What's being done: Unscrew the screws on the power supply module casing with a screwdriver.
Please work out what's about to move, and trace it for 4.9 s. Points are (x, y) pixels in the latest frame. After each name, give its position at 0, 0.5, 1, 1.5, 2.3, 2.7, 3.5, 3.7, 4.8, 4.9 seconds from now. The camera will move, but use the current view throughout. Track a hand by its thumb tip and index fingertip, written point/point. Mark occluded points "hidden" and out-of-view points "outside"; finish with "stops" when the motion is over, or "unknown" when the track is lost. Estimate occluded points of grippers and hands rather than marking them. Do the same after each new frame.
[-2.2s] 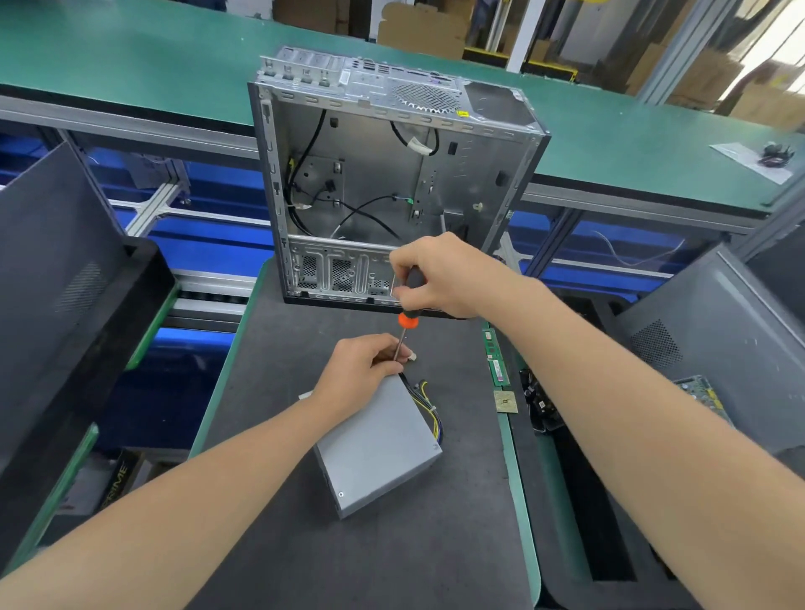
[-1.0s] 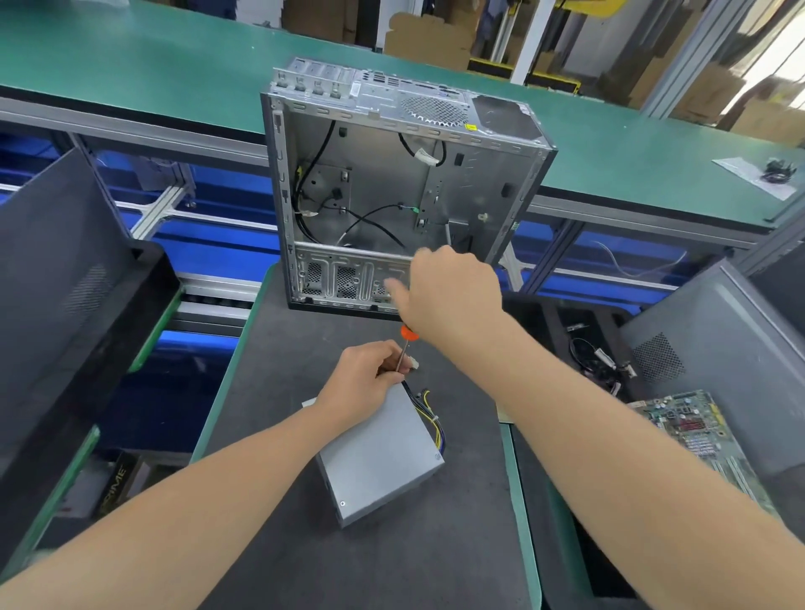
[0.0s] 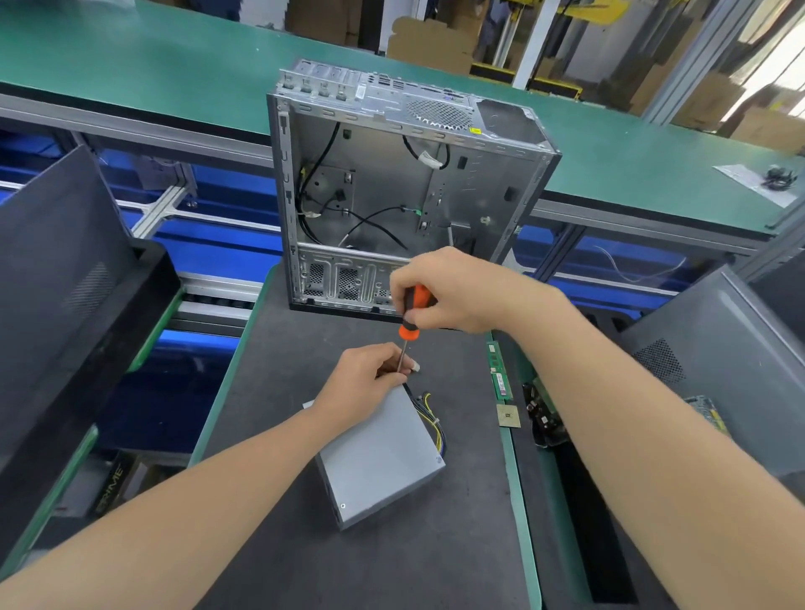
left hand: (397, 377)/(408, 371) (398, 378)/(406, 371) (396, 378)/(399, 375) (399, 377)/(408, 372) (399, 378)/(405, 374) (399, 378)/(409, 373) (378, 378)/(410, 367) (387, 375)/(408, 367) (360, 367)/(393, 358) (360, 370)/(394, 363)
right hand: (414, 317)/(409, 317) (402, 282)/(435, 289) (384, 306)/(411, 295) (442, 310)/(401, 319) (406, 329)/(392, 316) (398, 321)/(396, 314) (424, 320)/(395, 307) (424, 327)/(403, 309) (414, 305)/(411, 294) (414, 306)/(411, 295)

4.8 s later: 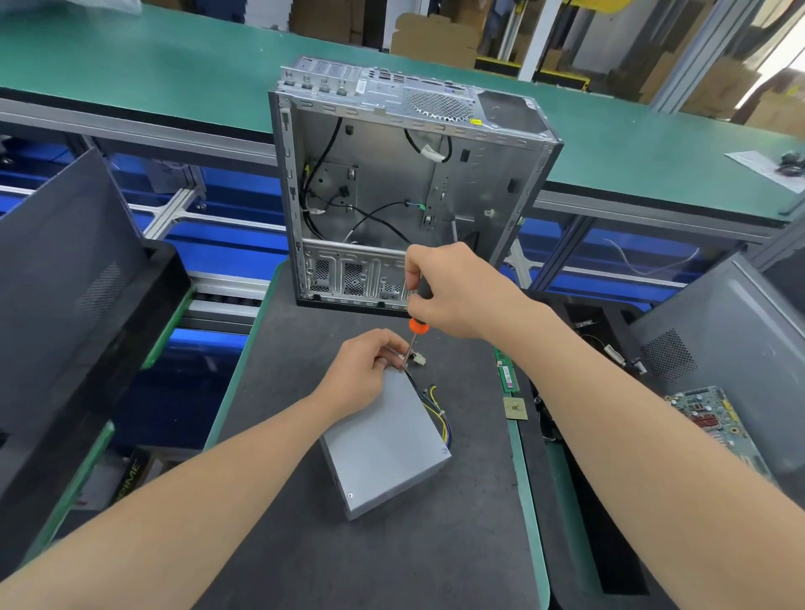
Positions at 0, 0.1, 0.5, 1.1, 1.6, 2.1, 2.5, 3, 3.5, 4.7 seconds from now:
left hand: (365, 360)/(398, 351) (366, 362)/(399, 356) (405, 372)/(413, 367) (370, 363)/(418, 356) (373, 364)/(417, 358) (377, 362)/(417, 356) (379, 362)/(419, 358) (394, 369)/(418, 361) (400, 365)/(410, 361) (392, 355)/(411, 357)
right hand: (417, 297)/(414, 285) (417, 297)/(414, 286) (393, 291)/(435, 289) (416, 275)/(430, 285) (413, 277)/(428, 285) (420, 312)/(412, 295) (399, 294)/(421, 286) (390, 301)/(412, 290) (419, 311)/(389, 295) (416, 312)/(404, 308)

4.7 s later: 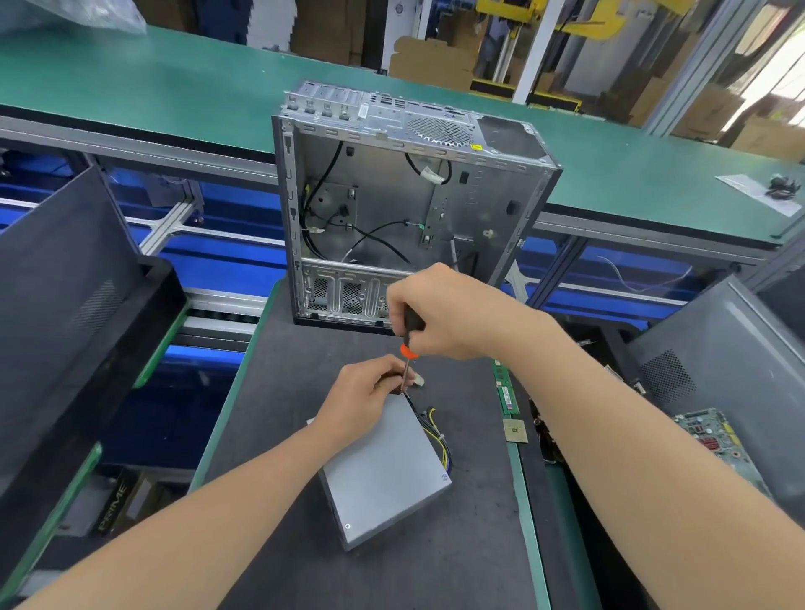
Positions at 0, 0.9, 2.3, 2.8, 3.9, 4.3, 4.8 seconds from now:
orange and black screwdriver: (410, 347) (416, 348) (426, 345) (385, 328) (362, 446) (371, 501) (371, 497)
left hand: (391, 378)/(410, 379) (398, 380)/(408, 384) (407, 391)/(404, 388) (312, 376)/(303, 379) (305, 478)/(337, 469) (302, 526)/(347, 517) (306, 524)/(346, 517)
right hand: (417, 336)/(404, 333) (388, 316)/(430, 310) (426, 324)/(420, 310) (389, 306)/(391, 295) (351, 411)/(365, 413) (357, 466)/(367, 464) (361, 461)/(368, 460)

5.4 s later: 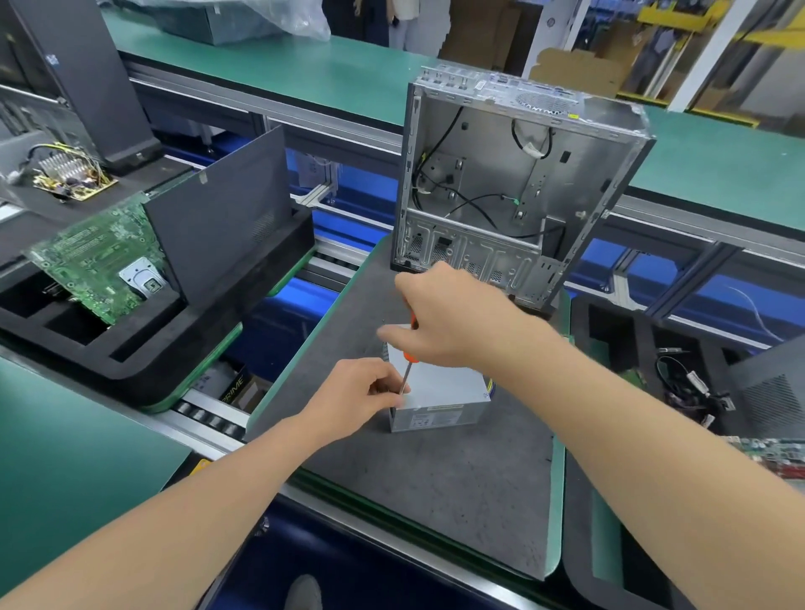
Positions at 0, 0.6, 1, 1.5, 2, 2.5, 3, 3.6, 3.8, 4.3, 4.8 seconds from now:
left hand: (404, 399)/(405, 396) (404, 397)/(401, 397) (406, 396)/(395, 393) (405, 398)/(395, 395) (413, 381)/(423, 376) (405, 388)/(409, 383) (404, 392)/(405, 389) (399, 393)/(398, 390) (403, 386)/(410, 385) (405, 382)/(406, 386) (406, 386)/(404, 386)
right hand: (389, 320)/(422, 312) (431, 329)/(390, 330) (397, 311)/(424, 313) (392, 301)/(436, 307) (455, 319)/(410, 338) (410, 332)/(403, 327) (397, 303)/(439, 314) (380, 290)/(439, 312) (402, 315)/(422, 314) (400, 296)/(441, 312) (411, 319)/(436, 313)

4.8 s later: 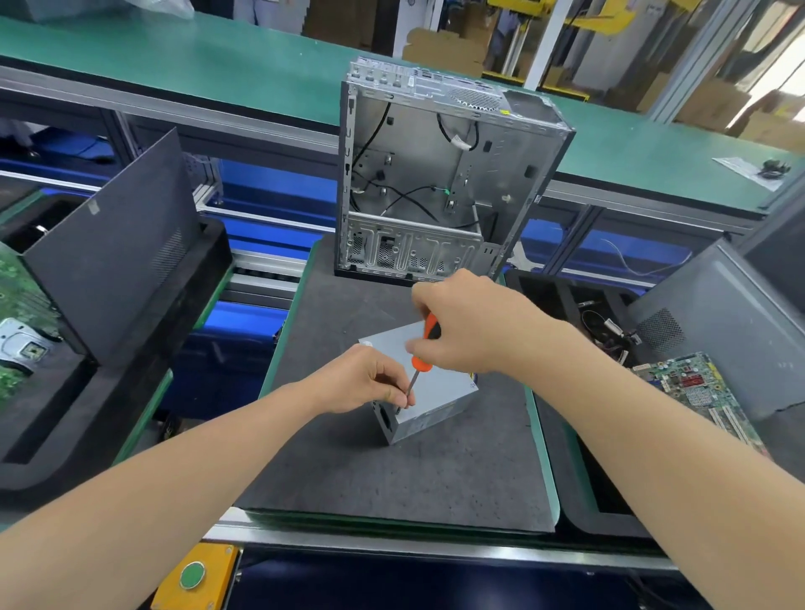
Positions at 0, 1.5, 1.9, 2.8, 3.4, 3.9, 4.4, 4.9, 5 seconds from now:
orange and black screwdriver: (421, 361) (415, 360) (418, 358) (417, 363) (416, 363) (417, 364) (423, 351) (423, 318) (423, 308)
left hand: (403, 399)/(407, 401) (428, 377)/(423, 364) (427, 372)/(434, 359) (427, 371)/(434, 364) (421, 374)/(428, 363) (419, 388)/(424, 371) (404, 411)/(406, 402) (374, 356)/(370, 357) (352, 336)/(349, 340)
right hand: (413, 337)/(436, 326) (411, 335)/(429, 320) (419, 345)/(419, 334) (428, 363)/(417, 340) (420, 354)/(415, 339) (396, 327)/(421, 327) (420, 325)/(420, 322) (426, 295)/(431, 291) (426, 286)/(432, 282)

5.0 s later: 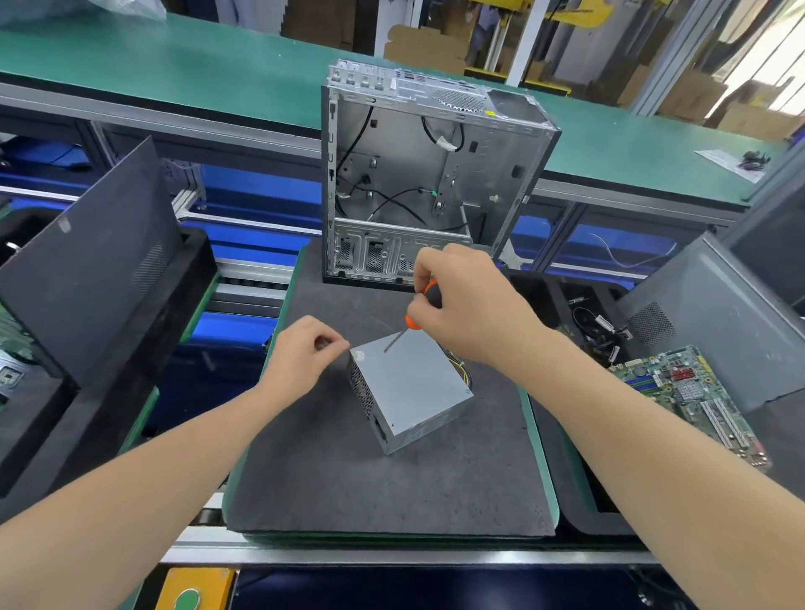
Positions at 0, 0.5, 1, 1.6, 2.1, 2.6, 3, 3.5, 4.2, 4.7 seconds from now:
orange and black screwdriver: (414, 319) (420, 311) (443, 317) (511, 352) (510, 355) (506, 345) (501, 348) (505, 348) (505, 350) (499, 345)
left hand: (343, 346)/(340, 350) (338, 347)/(339, 344) (335, 314)/(362, 312) (428, 373)/(477, 378) (430, 374)/(472, 384) (478, 393)/(479, 391) (477, 393)/(478, 391) stops
right hand: (416, 297)/(423, 293) (427, 295)/(433, 292) (447, 297)/(456, 296) (513, 328)/(519, 325) (512, 330)/(517, 329) (489, 307)/(527, 308) (492, 338)/(499, 331) (483, 306)/(530, 313) (491, 319)/(529, 317) (499, 349)/(492, 331)

